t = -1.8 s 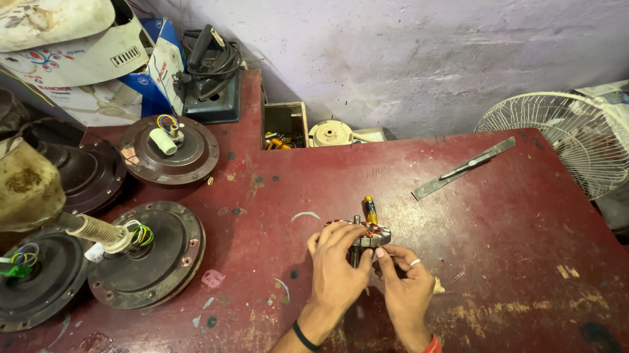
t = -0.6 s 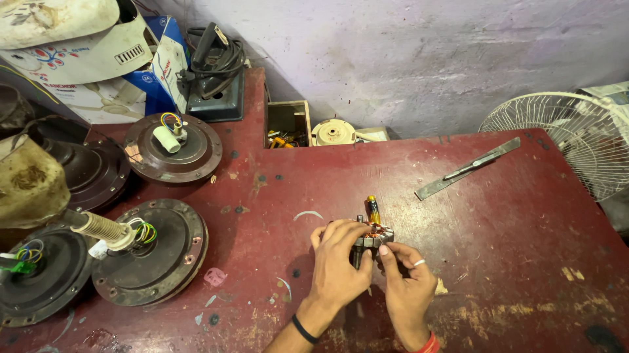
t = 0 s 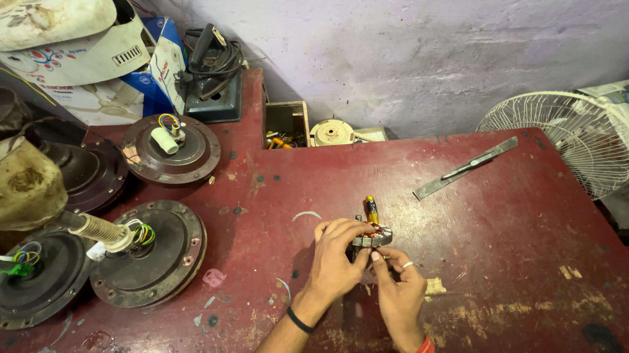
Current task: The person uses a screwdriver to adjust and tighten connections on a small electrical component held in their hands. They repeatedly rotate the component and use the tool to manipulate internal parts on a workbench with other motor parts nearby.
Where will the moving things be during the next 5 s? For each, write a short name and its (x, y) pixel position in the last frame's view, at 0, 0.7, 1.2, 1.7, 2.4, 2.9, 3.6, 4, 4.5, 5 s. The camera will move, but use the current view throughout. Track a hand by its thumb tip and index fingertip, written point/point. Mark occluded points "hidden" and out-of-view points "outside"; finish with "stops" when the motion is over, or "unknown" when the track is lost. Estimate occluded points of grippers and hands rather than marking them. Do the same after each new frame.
left hand: (367, 251)/(370, 230) (373, 254)/(371, 230) (364, 252)/(361, 235) (351, 250)/(348, 231) (349, 250)/(349, 233) (360, 252)/(359, 235) (353, 277)/(362, 247) (350, 294)/(367, 277) (353, 282)/(354, 245) (355, 264)/(352, 234)
right hand: (377, 257)/(380, 250) (371, 280)/(369, 280) (369, 329)/(362, 325) (361, 267)/(362, 265) (355, 281)/(355, 284) (358, 343)/(360, 337) (364, 254)/(359, 259) (365, 300)/(364, 304) (369, 254)/(370, 243) (364, 238)/(367, 232)

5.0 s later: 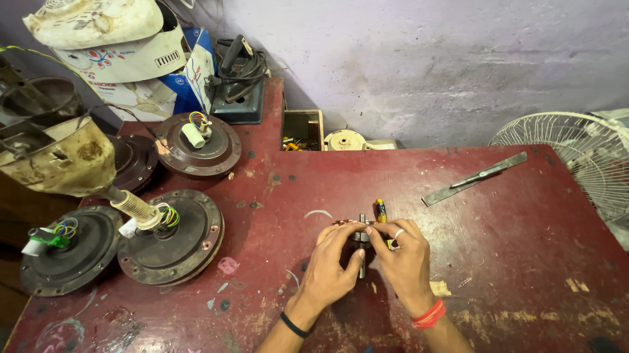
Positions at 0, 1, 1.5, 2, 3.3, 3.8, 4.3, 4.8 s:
right hand: (371, 231)/(374, 225) (384, 252)/(385, 248) (368, 282)/(366, 283) (374, 351)/(367, 346) (369, 251)/(368, 255) (368, 252)/(366, 256) (368, 313)/(366, 311) outside

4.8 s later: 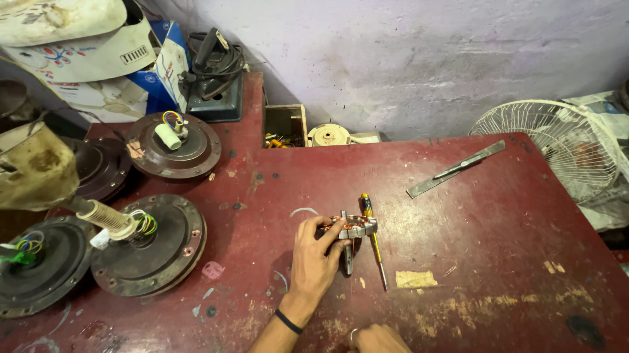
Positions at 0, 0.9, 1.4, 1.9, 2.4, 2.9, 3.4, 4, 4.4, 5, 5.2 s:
left hand: (348, 243)/(343, 219) (337, 279)/(354, 261) (339, 271)/(341, 226) (339, 258)/(349, 221) (335, 252)/(347, 220) (351, 241)/(350, 219) (353, 239)/(351, 220) (350, 239)/(353, 222) (357, 242)/(356, 221) stops
right hand: (353, 351)/(360, 350) (354, 281)/(350, 283) (360, 228)/(363, 220) (361, 217)/(363, 215) (360, 225)/(364, 220) (363, 244)/(365, 242) (362, 252)/(362, 254) (367, 259)/(367, 263) (361, 266)/(365, 271) (362, 294)/(367, 294) (363, 293)/(361, 285)

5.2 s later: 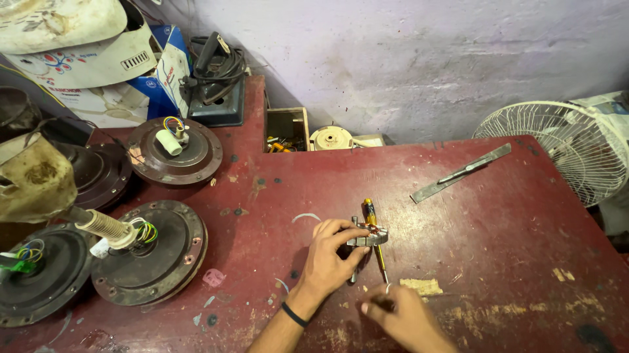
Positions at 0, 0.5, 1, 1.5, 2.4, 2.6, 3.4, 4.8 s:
copper-wound fan stator with shaft: (357, 236) (357, 238) (358, 239) (352, 205) (357, 201) (355, 201) (353, 198) (357, 232)
yellow-handled screwdriver: (377, 247) (377, 247) (377, 247) (376, 247) (430, 172) (421, 165) (409, 200) (424, 185)
left hand: (367, 251)/(365, 233) (357, 247)/(359, 236) (363, 252)/(363, 234) (348, 207)/(349, 186) (355, 195)/(357, 183) (354, 194)/(358, 182) (353, 187)/(354, 179) (360, 245)/(357, 227)
right hand: (369, 303)/(367, 294) (371, 255)/(364, 257) (379, 343)/(374, 344) (376, 266)/(385, 255) (384, 181)/(390, 185) (382, 176)/(388, 184) (372, 188)/(380, 192) (385, 211)/(385, 210)

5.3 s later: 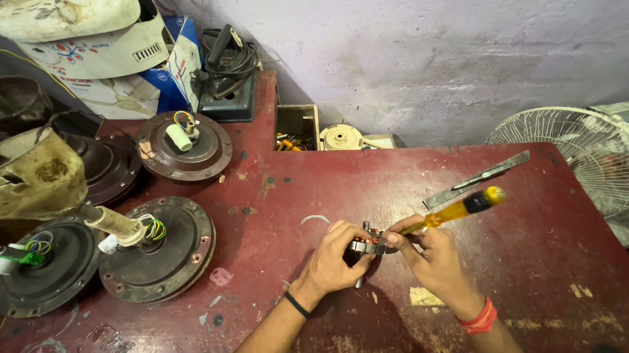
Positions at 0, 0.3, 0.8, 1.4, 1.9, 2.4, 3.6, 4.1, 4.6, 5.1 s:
yellow-handled screwdriver: (432, 221) (421, 224) (424, 197) (431, 214) (396, 180) (437, 195) (459, 254) (460, 274) stops
right hand: (390, 236)/(392, 234) (386, 240)/(389, 236) (390, 220)/(392, 220) (391, 229)/(393, 230) (377, 212)/(381, 216) (400, 219)/(401, 222) (429, 268)/(435, 279) (407, 341)/(417, 330) outside outside

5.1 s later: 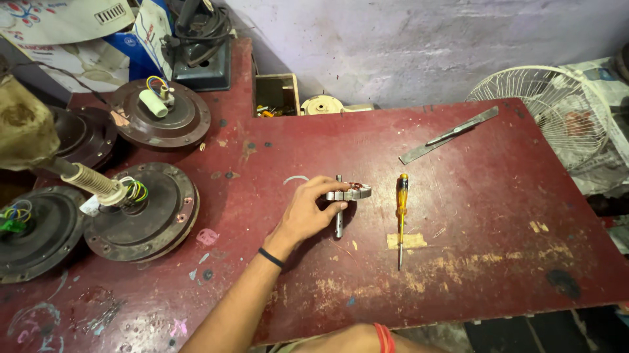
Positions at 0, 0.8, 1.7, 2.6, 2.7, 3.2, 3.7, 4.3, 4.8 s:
copper-wound fan stator with shaft: (341, 192) (341, 187) (338, 183) (336, 182) (337, 182) (338, 183) (338, 185) (340, 180) (335, 180)
left hand: (343, 206)/(345, 185) (323, 222)/(336, 188) (326, 218)/(331, 180) (322, 212)/(340, 181) (324, 213)/(341, 181) (333, 200)/(340, 175) (336, 201)/(342, 177) (345, 196)/(346, 177) (335, 188)/(336, 170)
right hand: (305, 334)/(310, 325) (343, 204)/(343, 206) (349, 185)/(350, 185) (347, 177)/(349, 176) (350, 176)/(352, 177) (347, 206)/(348, 204) (356, 203)/(355, 203) (348, 227)/(349, 225) (343, 209)/(366, 164)

